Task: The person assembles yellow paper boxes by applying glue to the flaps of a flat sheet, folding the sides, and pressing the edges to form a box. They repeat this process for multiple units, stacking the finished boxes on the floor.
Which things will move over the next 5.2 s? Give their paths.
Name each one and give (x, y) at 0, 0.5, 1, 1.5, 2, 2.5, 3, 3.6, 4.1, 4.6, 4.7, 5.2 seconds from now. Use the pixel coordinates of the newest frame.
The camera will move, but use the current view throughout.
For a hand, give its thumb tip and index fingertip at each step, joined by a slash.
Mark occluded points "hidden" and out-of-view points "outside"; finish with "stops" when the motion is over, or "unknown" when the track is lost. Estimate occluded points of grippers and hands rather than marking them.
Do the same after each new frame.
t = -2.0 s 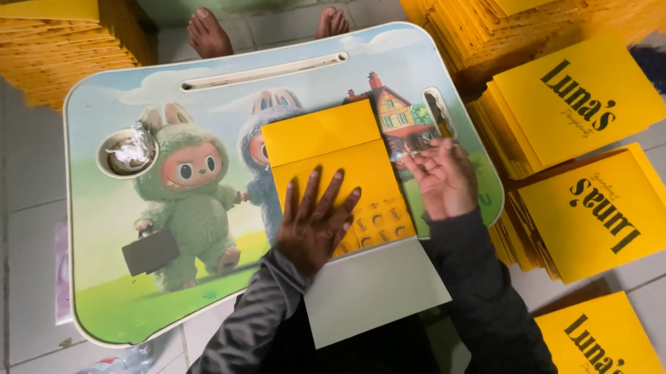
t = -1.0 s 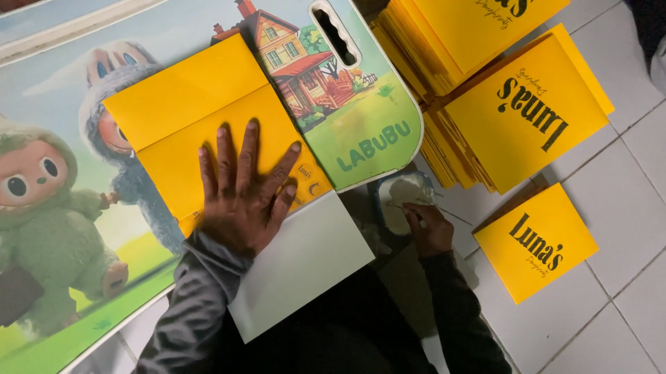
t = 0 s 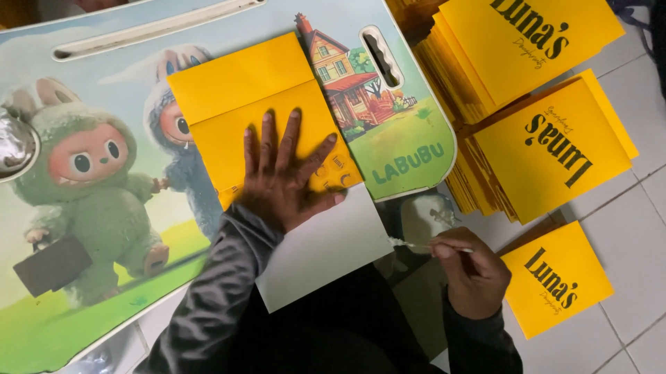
yellow Luna's paper box: (276, 166) (279, 171) (280, 168) (277, 167) (271, 164) (266, 156) (264, 155) (259, 147) stops
thin glue applicator stick: (427, 246) (389, 200) (389, 200) (401, 243) (399, 230) (344, 259) (330, 272) (430, 229) (432, 233) (452, 239) (464, 243) (395, 231)
left hand: (343, 199)/(332, 139) (341, 201)/(331, 140) (342, 200)/(332, 139) (341, 199)/(330, 139) (340, 192)/(327, 131) (337, 180)/(321, 122) (335, 179)/(316, 120) (326, 167)/(307, 129) (311, 176)/(304, 133) (319, 211)/(304, 135) (318, 217)/(304, 138) (316, 217)/(302, 138)
right hand: (437, 246)/(438, 243) (396, 201)/(397, 197) (392, 202)/(391, 195) (410, 243)/(409, 237) (410, 231)/(409, 225) (362, 278)/(359, 270) (347, 294)/(342, 287) (444, 237)/(444, 229) (438, 232)/(435, 228) (456, 246)/(453, 243) (468, 250)/(463, 246) (405, 250)/(405, 241)

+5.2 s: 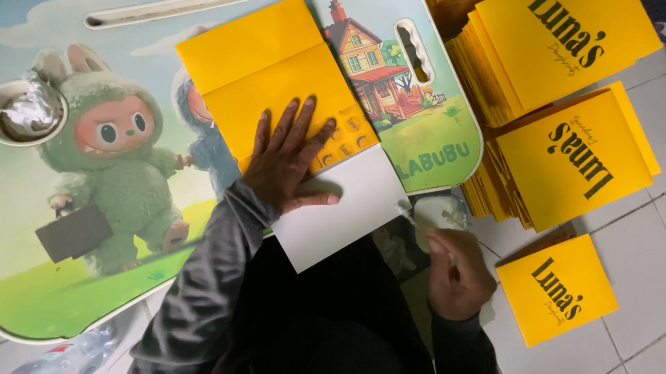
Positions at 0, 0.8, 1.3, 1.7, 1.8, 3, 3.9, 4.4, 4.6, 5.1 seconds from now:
yellow Luna's paper box: (291, 130) (293, 132) (291, 130) (288, 133) (291, 135) (291, 141) (294, 144) (279, 116) (275, 110) (274, 116)
thin glue applicator stick: (418, 225) (338, 264) (313, 278) (310, 277) (310, 283) (286, 261) (403, 299) (354, 212) (352, 184) (383, 171)
left hand: (338, 205)/(330, 125) (338, 206)/(330, 127) (336, 208)/(328, 129) (335, 208)/(327, 129) (335, 209)/(327, 129) (316, 164)/(329, 138) (311, 146)/(320, 135) (300, 74)/(301, 104) (322, 169)/(317, 97) (337, 209)/(338, 168)
right hand: (427, 245)/(429, 236) (356, 285)/(355, 275) (330, 300)/(328, 294) (326, 306)/(317, 296) (326, 300)/(318, 290) (308, 267)/(289, 262) (430, 276)/(421, 284) (366, 189)/(355, 208) (370, 136)/(363, 159) (417, 121)/(399, 141)

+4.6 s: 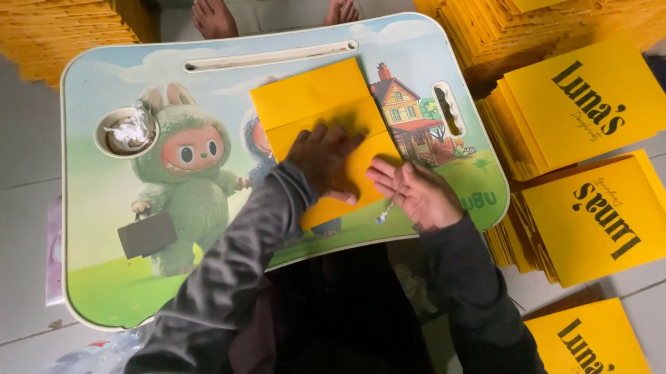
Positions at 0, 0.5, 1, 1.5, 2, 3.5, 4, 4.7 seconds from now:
yellow Luna's paper box: (328, 140) (330, 145) (330, 166) (328, 165) (326, 165) (326, 166) (326, 155) (326, 150)
thin glue applicator stick: (389, 206) (416, 198) (503, 302) (487, 308) hidden hidden hidden hidden
crumpled white tissue: (417, 282) (417, 282) (417, 282) (417, 282) (437, 258) (259, 198) (267, 213) (267, 215)
left hand: (361, 193)/(362, 132) (375, 226)/(379, 191) (366, 255)/(373, 222) (361, 231)/(379, 211) (358, 234)/(377, 210) (362, 228)/(362, 227) (358, 235)/(354, 232) (363, 231)/(365, 221)
right hand: (408, 167)/(400, 186) (447, 157)/(431, 173) (513, 314)/(515, 313) (475, 316)/(472, 309) (436, 275)/(442, 259) (262, 194)/(263, 194) (276, 214)/(274, 218) (276, 212)/(275, 215)

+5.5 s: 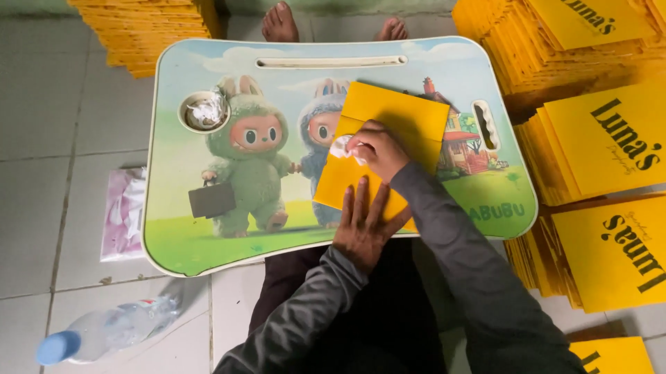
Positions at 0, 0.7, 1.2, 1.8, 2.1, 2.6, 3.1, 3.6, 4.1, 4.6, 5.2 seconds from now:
yellow Luna's paper box: (383, 156) (373, 154) (377, 150) (373, 153) (378, 148) (372, 156) (377, 159) (373, 157) (380, 165) (389, 160) (429, 192)
crumpled white tissue: (346, 149) (322, 154) (326, 150) (406, 176) (423, 122) (400, 109) (292, 132) (306, 126) (455, 278) hidden hidden
left hand: (394, 219)/(412, 206) (391, 218)/(400, 205) (395, 219)/(402, 206) (396, 214)/(419, 203) (396, 215)/(422, 203) (389, 217)/(413, 200) (389, 225)/(399, 212) (391, 225)/(397, 209) (383, 219)/(364, 168) (372, 205)/(322, 177) (351, 246)/(339, 227)
right hand: (350, 148)/(348, 145) (323, 150)/(326, 147) (331, 148)/(332, 147) (417, 174)/(414, 175) (424, 128)/(421, 124) (406, 109)/(406, 105) (295, 136)/(296, 134) (316, 133)/(317, 135) (464, 273)/(460, 263) (436, 282)/(433, 267) (436, 286)/(442, 275)

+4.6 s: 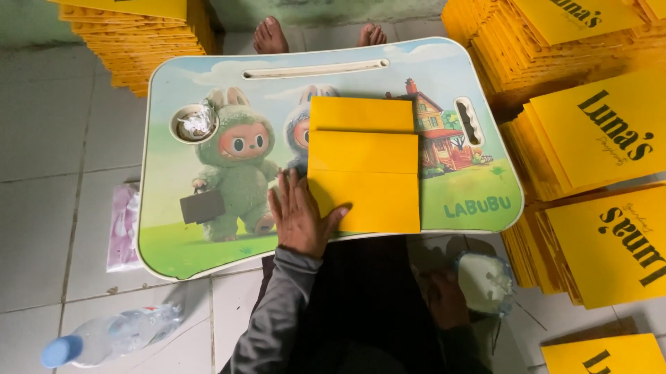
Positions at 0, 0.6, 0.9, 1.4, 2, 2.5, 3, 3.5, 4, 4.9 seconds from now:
yellow Luna's paper box: (363, 164) (395, 191) (403, 200) (406, 209) (533, 368) outside outside outside outside outside
yellow Luna's paper box: (616, 245) (616, 245) (616, 245) (616, 245) (616, 245) (616, 245) (616, 245) (616, 245) (616, 245) (484, 265)
left hand: (351, 208)/(304, 182) (326, 246)/(315, 228) (332, 253)/(319, 234) (337, 256)/(324, 233) (457, 324)/(467, 320) (556, 330)/(563, 328) (589, 348)/(593, 343) (580, 368)/(561, 326) (597, 295)/(596, 259) (367, 180)/(413, 187)
right hand: (430, 289)/(426, 273) (427, 291)/(433, 281) (434, 289)/(437, 267) (439, 286)/(441, 267) (514, 353)/(534, 330) outside outside outside (615, 325)/(660, 331) (625, 293)/(635, 287)

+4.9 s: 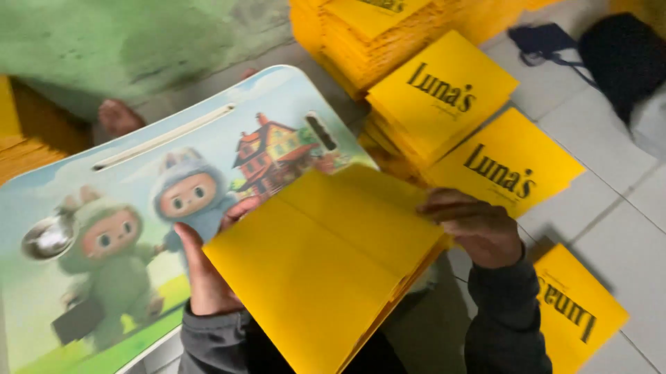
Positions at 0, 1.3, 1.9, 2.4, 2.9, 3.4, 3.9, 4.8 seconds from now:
yellow Luna's paper box: (328, 260) (197, 219) (227, 200) (227, 184) (421, 222) (551, 272) (562, 289) (562, 289)
bunch of flat yellow boxes: (502, 171) (502, 171) (502, 171) (502, 171) (502, 171) (502, 171) (502, 171) (444, 135)
left hand: (191, 231)/(243, 217) (177, 274)/(149, 257) (191, 281)/(176, 254) (237, 285)/(230, 258) (377, 267)/(381, 248) (499, 282)/(493, 255) (484, 226)/(477, 194) (403, 190)/(423, 184)
right hand: (446, 231)/(446, 224) (264, 242)/(276, 204) (300, 245)/(307, 208) (283, 326)/(278, 280) (459, 286)/(471, 256) (546, 315)/(548, 322) (513, 252)/(539, 239) (412, 229)/(439, 203)

